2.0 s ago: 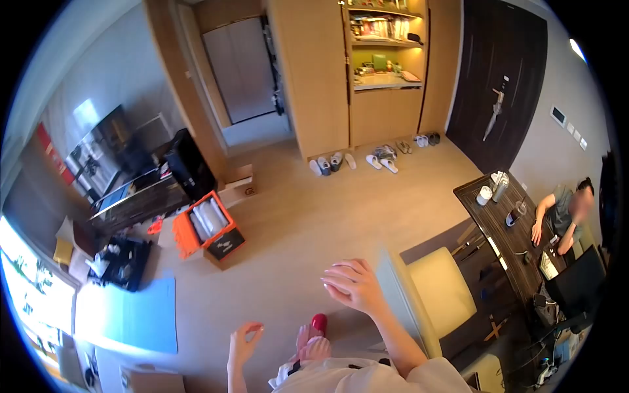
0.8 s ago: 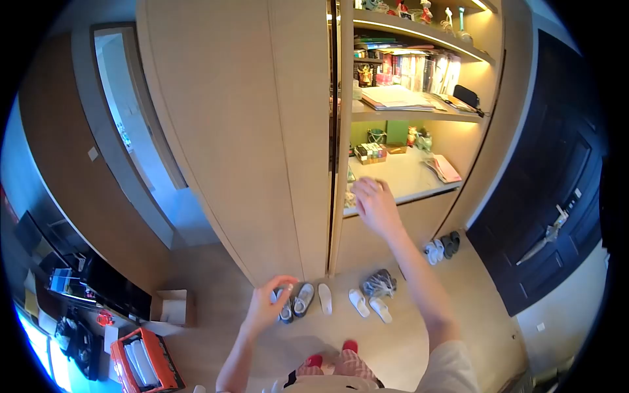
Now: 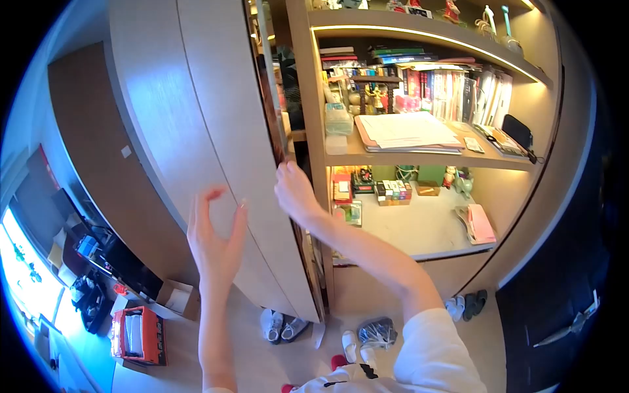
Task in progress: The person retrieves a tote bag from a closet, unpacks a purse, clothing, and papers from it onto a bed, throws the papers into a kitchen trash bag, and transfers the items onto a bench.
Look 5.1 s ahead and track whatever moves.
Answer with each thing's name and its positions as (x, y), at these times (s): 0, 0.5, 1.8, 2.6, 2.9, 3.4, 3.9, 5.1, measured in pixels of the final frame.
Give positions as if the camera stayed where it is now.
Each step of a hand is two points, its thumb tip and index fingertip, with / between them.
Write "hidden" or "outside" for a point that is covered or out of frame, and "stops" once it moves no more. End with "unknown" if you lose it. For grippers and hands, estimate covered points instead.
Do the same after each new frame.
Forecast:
wooden closet door: (246, 167) (116, 191) (109, 193) (100, 209) (95, 213) (82, 241) (96, 223) hidden
blue denim tote bag: hidden (218, 89) (262, 57) (246, 38) (253, 33) (346, 137) (350, 382) hidden
left hand: (242, 207)/(224, 187) (131, 233)/(93, 214) (75, 287)/(53, 287) (79, 277)/(56, 283) (93, 273)/(56, 270) (87, 243)/(56, 225) (68, 347)/(89, 292) unknown
right hand: (284, 187)/(287, 185) (190, 271)/(182, 269) (263, 15)/(270, 14) outside outside (532, 21)/(508, 9) unknown

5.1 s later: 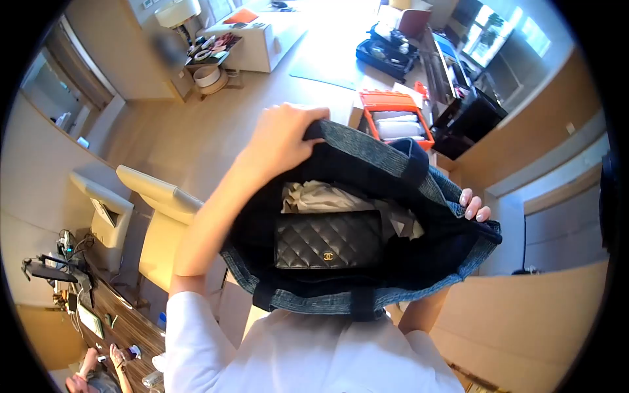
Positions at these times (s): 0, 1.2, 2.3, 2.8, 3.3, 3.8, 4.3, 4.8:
blue denim tote bag: (359, 221) (168, 76) (94, 103) (92, 94) (94, 85) (109, 63) (127, 42) (148, 29)
left hand: (315, 137)/(320, 117) (151, 85)/(150, 91) (80, 105)/(79, 109) (85, 95)/(84, 95) (89, 85)/(87, 87) (105, 62)/(106, 59) (123, 39)/(123, 39) (146, 24)/(147, 24)
right hand: (487, 227)/(478, 217) (177, 42)/(176, 44) (96, 83)/(98, 86) (92, 80)/(94, 81) (99, 73)/(99, 75) (115, 53)/(115, 55) (135, 34)/(135, 35) (153, 23)/(153, 25)

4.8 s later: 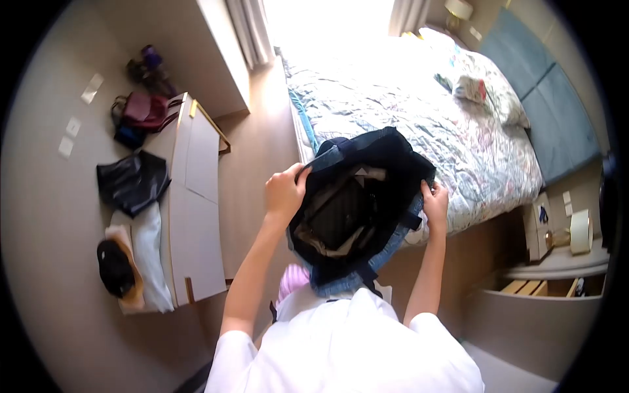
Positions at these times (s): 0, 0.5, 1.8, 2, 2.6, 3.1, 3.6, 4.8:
blue denim tote bag: (359, 208) (358, 138) (357, 144) (357, 144) (357, 144) (357, 144) (357, 144) (350, 145)
black quilted purse: (339, 211) (339, 211) (397, 193) (394, 157) (188, 94) (139, 160) (151, 113) hidden
left hand: (308, 166)/(303, 166) (355, 104)/(355, 99) (325, 90)/(326, 102) (305, 66)/(322, 81) (158, 94)/(158, 88) (141, 159)/(130, 161) (188, 98)/(180, 87) (363, 103)/(352, 99)
right hand: (422, 179)/(421, 186) (398, 138)/(404, 130) (381, 111)/(380, 94) (355, 71)/(357, 63) (198, 84)/(189, 68) (212, 81)/(212, 70) (271, 95)/(275, 90) (445, 155)/(450, 156)

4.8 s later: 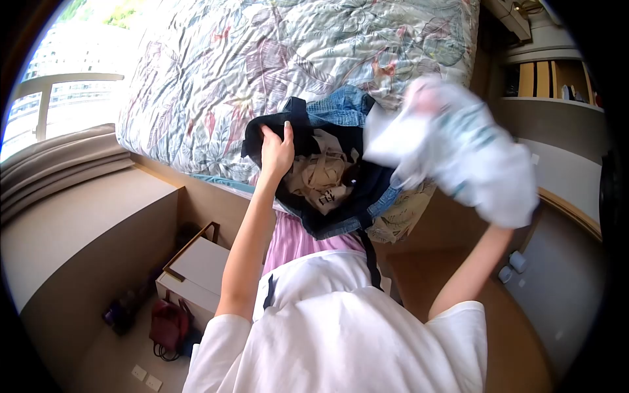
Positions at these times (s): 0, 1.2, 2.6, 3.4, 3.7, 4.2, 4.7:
blue denim tote bag: (326, 162) (337, 148) (337, 148) (312, 165) (340, 166) (340, 166) (339, 154)
white plastic bag: (457, 147) (341, 50) stops
beige printed cloth: (319, 175) (319, 175) (319, 175) (394, 132) (437, 50) (230, 95) (242, 88)
dark sunglasses: hidden (359, 221) (215, 323) stops
left hand: (289, 120)/(261, 122) (274, 278)/(255, 250) (217, 308)/(202, 302) (288, 230)/(294, 226) (325, 216)/(316, 185) (228, 116)/(206, 114) (283, 108)/(274, 101)
right hand: (502, 153)/(504, 141) (309, 274)/(291, 252) (258, 269)/(262, 262) (458, 138)/(445, 113) (491, 107)/(490, 78) (352, 158)/(359, 156) (335, 158)/(334, 144)

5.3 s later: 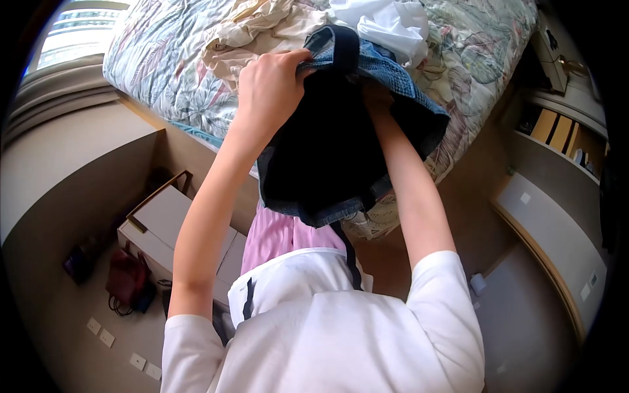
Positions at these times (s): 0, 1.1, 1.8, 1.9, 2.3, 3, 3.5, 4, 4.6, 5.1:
blue denim tote bag: (346, 133) (334, 121) (333, 119) (339, 114) (339, 114) (339, 114) (339, 114) hidden hidden hidden
wet wipe packets: hidden (362, 143) (382, 166) (412, 208) (388, 297) (463, 329) (504, 329) (513, 322) (527, 318) (556, 288)
paper receipt: hidden (384, 185) (407, 261) (410, 275) (420, 334) (451, 334) (490, 337) (505, 324) (520, 318) (543, 300)
left hand: (307, 65)/(305, 53) (342, 132)/(338, 130) (334, 133)/(330, 130) (359, 148)/(359, 145) (382, 298)/(388, 274) (463, 328)/(468, 318) (505, 328)/(508, 321) (514, 321)/(515, 318) (532, 313)/(530, 313) (555, 287)/(555, 286)
right hand: (356, 70)/(370, 62) (391, 187)/(388, 176) (388, 169)/(383, 165) (413, 210)/(413, 208) (406, 318)/(431, 312) (458, 336)/(463, 329) (494, 338)/(494, 341) (507, 327)/(505, 328) (522, 319)/(521, 320) (543, 301)/(543, 301)

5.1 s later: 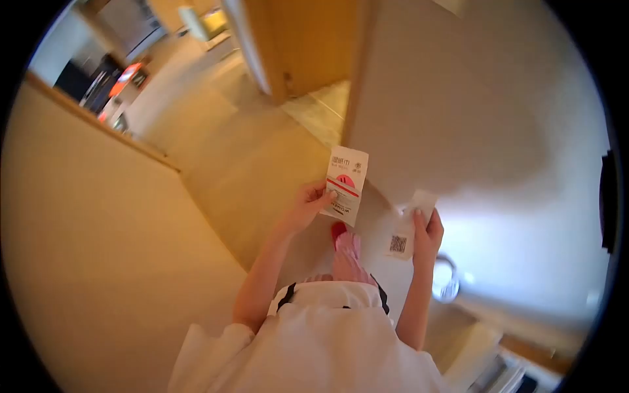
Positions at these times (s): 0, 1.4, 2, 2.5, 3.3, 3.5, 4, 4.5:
wet wipe packets: (344, 186) (150, 128) (138, 163) hidden hidden hidden hidden hidden
paper receipt: (410, 226) (174, 69) (148, 67) (132, 52) (159, 18) (160, 17) (164, 10) (153, 12)
left hand: (333, 201)/(339, 192) (152, 127)/(151, 130) (136, 164)/(139, 167) (129, 52)/(129, 53) (158, 20)/(158, 20) (160, 17)/(160, 18) (163, 11)/(162, 11) (150, 14)/(150, 14)
right hand: (417, 224)/(417, 219) (175, 64)/(174, 64) (150, 61)/(149, 62) (135, 50)/(135, 50) (160, 18)/(160, 17) (162, 17)/(162, 16) (165, 10)/(165, 10) (155, 11)/(155, 11)

